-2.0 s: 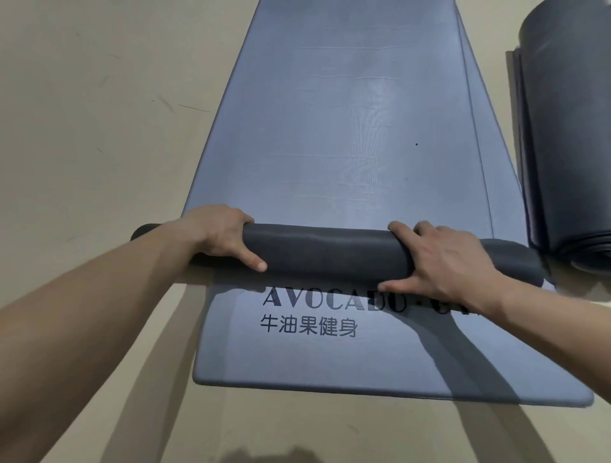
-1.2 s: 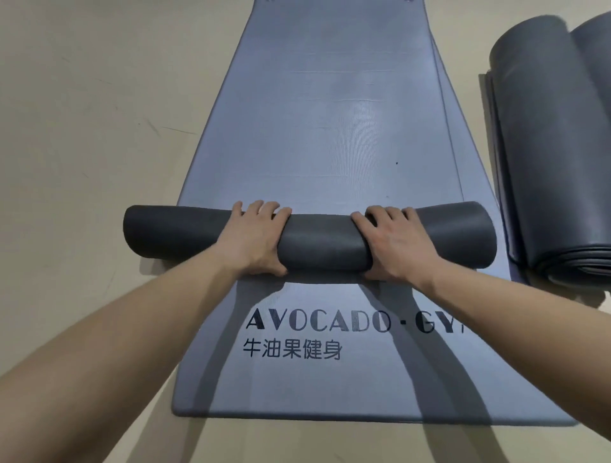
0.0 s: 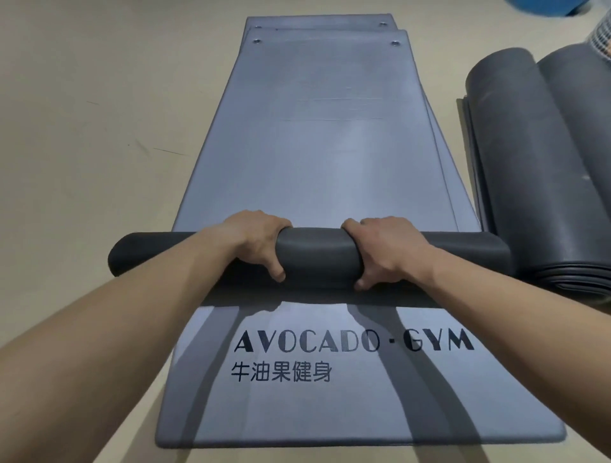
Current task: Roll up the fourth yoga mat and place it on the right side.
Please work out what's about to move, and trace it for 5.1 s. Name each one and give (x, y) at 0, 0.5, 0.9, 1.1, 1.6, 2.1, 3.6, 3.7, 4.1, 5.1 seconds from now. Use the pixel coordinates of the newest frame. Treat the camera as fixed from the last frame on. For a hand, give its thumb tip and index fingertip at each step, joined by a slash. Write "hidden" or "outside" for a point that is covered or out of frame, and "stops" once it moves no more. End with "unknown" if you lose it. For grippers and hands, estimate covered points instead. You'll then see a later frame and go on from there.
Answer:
grey-blue yoga mat with black underside: (315, 200) (316, 208) (316, 201) (316, 203) (314, 204) (317, 210) (322, 211) (322, 212) (328, 236) (325, 246)
left hand: (287, 279)/(291, 241) (296, 312)/(303, 241) (285, 294)/(294, 228) (283, 292)/(296, 234) (293, 302)/(293, 234) (291, 294)/(297, 236) (297, 301)/(297, 222) (291, 297)/(292, 223) (294, 312)/(307, 255) (295, 321)/(309, 272)
right hand: (357, 290)/(353, 238) (357, 321)/(346, 242) (355, 300)/(341, 228) (360, 294)/(340, 236) (349, 298)/(334, 237) (360, 294)/(337, 233) (358, 301)/(351, 229) (354, 290)/(347, 224) (350, 332)/(352, 246) (364, 340)/(349, 250)

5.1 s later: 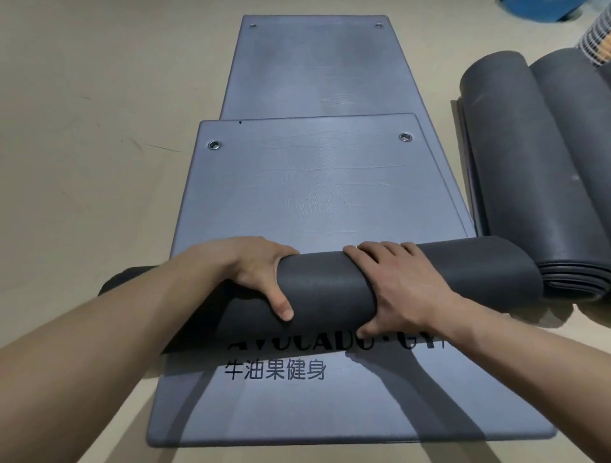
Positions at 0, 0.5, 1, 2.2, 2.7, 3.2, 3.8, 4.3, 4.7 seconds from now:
grey-blue yoga mat with black underside: (320, 243) (316, 233) (318, 220) (323, 229) (323, 246) (322, 234) (320, 242) (321, 223) (298, 263)
left hand: (288, 318)/(304, 270) (281, 310)/(289, 225) (272, 290)/(277, 209) (283, 287)/(291, 210) (286, 304)/(293, 214) (291, 274)/(292, 204) (288, 294)/(287, 203) (307, 252)/(278, 208) (328, 240)/(281, 245)
right hand: (357, 338)/(344, 248) (347, 292)/(351, 216) (363, 277)/(353, 203) (356, 281)/(349, 217) (351, 293)/(346, 210) (355, 278)/(347, 206) (343, 274)/(338, 196) (367, 256)/(340, 179) (338, 236)/(362, 212)

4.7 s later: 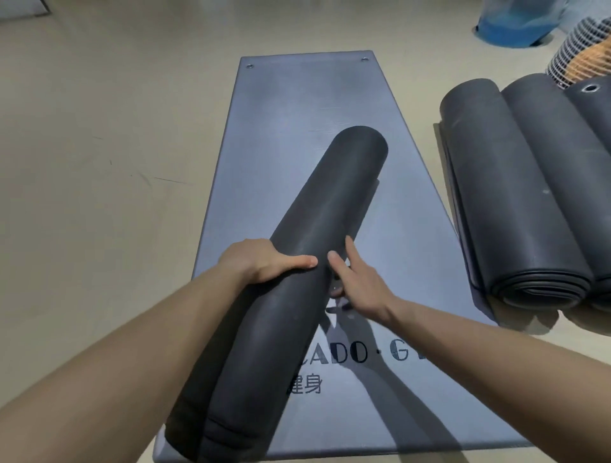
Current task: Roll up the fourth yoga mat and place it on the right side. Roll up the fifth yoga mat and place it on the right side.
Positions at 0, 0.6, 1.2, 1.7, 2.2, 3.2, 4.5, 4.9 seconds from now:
grey-blue yoga mat with black underside: (291, 282) (370, 268) (415, 190) (426, 185) (440, 178) stops
grey-blue yoga mat with black underside: (282, 196) (282, 196) (282, 196) (282, 196) (282, 196) (306, 211) (295, 195) (289, 174)
left hand: (317, 259)/(276, 265) (395, 263)/(352, 240) (445, 179)/(424, 177) (433, 180)/(405, 175) (368, 358)/(353, 306) (370, 426)/(367, 412) (148, 401)/(170, 376) (102, 378)/(124, 354)
right hand: (326, 255)/(349, 232) (392, 257)/(396, 239) (433, 198)/(461, 170) (431, 194)/(457, 170) (388, 274)/(395, 253) (411, 283)/(402, 255) (406, 282)/(402, 257) (286, 348)/(294, 312)

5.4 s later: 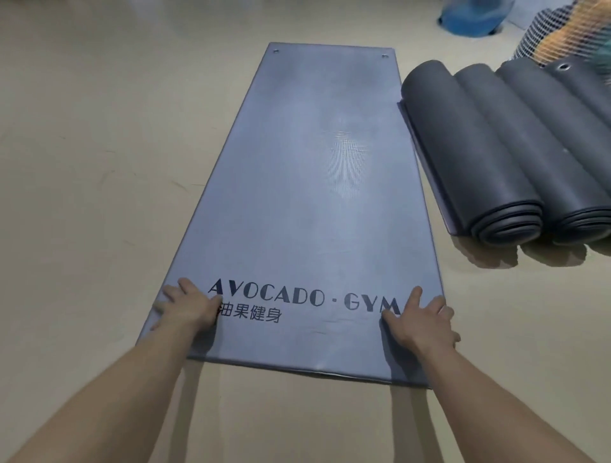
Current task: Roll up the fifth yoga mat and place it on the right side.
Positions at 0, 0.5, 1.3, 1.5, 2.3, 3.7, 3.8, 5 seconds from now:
grey-blue yoga mat with black underside: (323, 186) (322, 188) (276, 190) (275, 188) (277, 186) (278, 217) (279, 217) (277, 196)
left hand: (218, 292)/(177, 278) (217, 311)/(151, 290) (189, 360)/(170, 331) (255, 407)/(251, 340) (242, 262)/(247, 254) (236, 368)/(240, 346) (241, 367)/(239, 347) (254, 331)/(245, 269)
right hand: (385, 305)/(421, 290) (366, 308)/(422, 287) (353, 315)/(381, 290) (323, 369)/(336, 323) (304, 327)/(309, 275) (316, 358)/(315, 321) (311, 369)/(318, 336) (281, 303)/(292, 270)

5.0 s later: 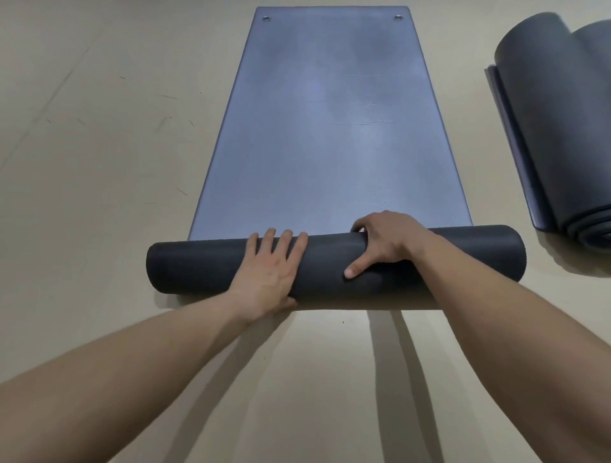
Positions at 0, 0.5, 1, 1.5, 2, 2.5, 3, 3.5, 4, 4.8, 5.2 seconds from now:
grey-blue yoga mat with black underside: (332, 162) (335, 157) (346, 171) (352, 169) (351, 192) (350, 182) (349, 184) (349, 176) (351, 192) (356, 196) (362, 201)
left hand: (304, 300)/(302, 234) (303, 281)/(306, 229) (319, 293)/(330, 257) (325, 275)/(335, 231) (335, 309)/(335, 249) (325, 299)/(330, 232) (335, 295)/(339, 232) (312, 276)/(321, 211) (312, 295)/(324, 238) (319, 284)/(329, 222) (313, 295)/(322, 236)
right hand: (340, 276)/(350, 242) (364, 279)/(355, 229) (378, 301)/(379, 256) (376, 278)/(378, 235) (362, 323)/(365, 257) (370, 294)/(364, 231) (361, 291)/(355, 242) (358, 276)/(355, 217) (363, 316)/(365, 231) (362, 300)/(362, 232) (371, 304)/(366, 234)

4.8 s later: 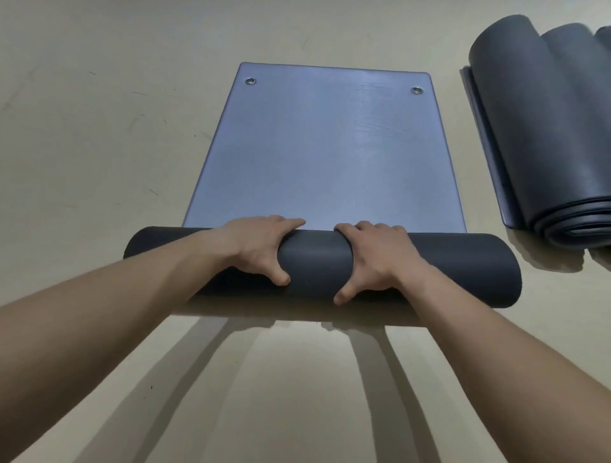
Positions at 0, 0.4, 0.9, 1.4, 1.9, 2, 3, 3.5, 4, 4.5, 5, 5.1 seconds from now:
grey-blue yoga mat with black underside: (327, 196) (332, 200) (339, 215) (334, 203) (356, 222) (355, 220) (340, 237) (336, 243) (338, 232) (340, 239) (339, 226) (339, 222)
left hand: (289, 285)/(302, 222) (283, 296)/(293, 237) (306, 310)/(310, 232) (287, 296)/(295, 215) (299, 284)/(318, 224) (308, 286)/(316, 208) (320, 315)/(326, 225) (303, 312)/(313, 225) (296, 283)/(302, 213) (304, 273)/(309, 210) (294, 260)/(307, 179) (301, 259)/(304, 187)
right hand: (332, 301)/(335, 232) (340, 305)/(338, 234) (326, 303)/(330, 240) (339, 287)/(339, 214) (347, 294)/(351, 243) (349, 277)/(352, 240) (359, 289)/(353, 219) (353, 290)/(346, 231) (361, 281)/(350, 216) (343, 280)/(363, 198) (354, 289)/(367, 197) (363, 266)/(365, 181)

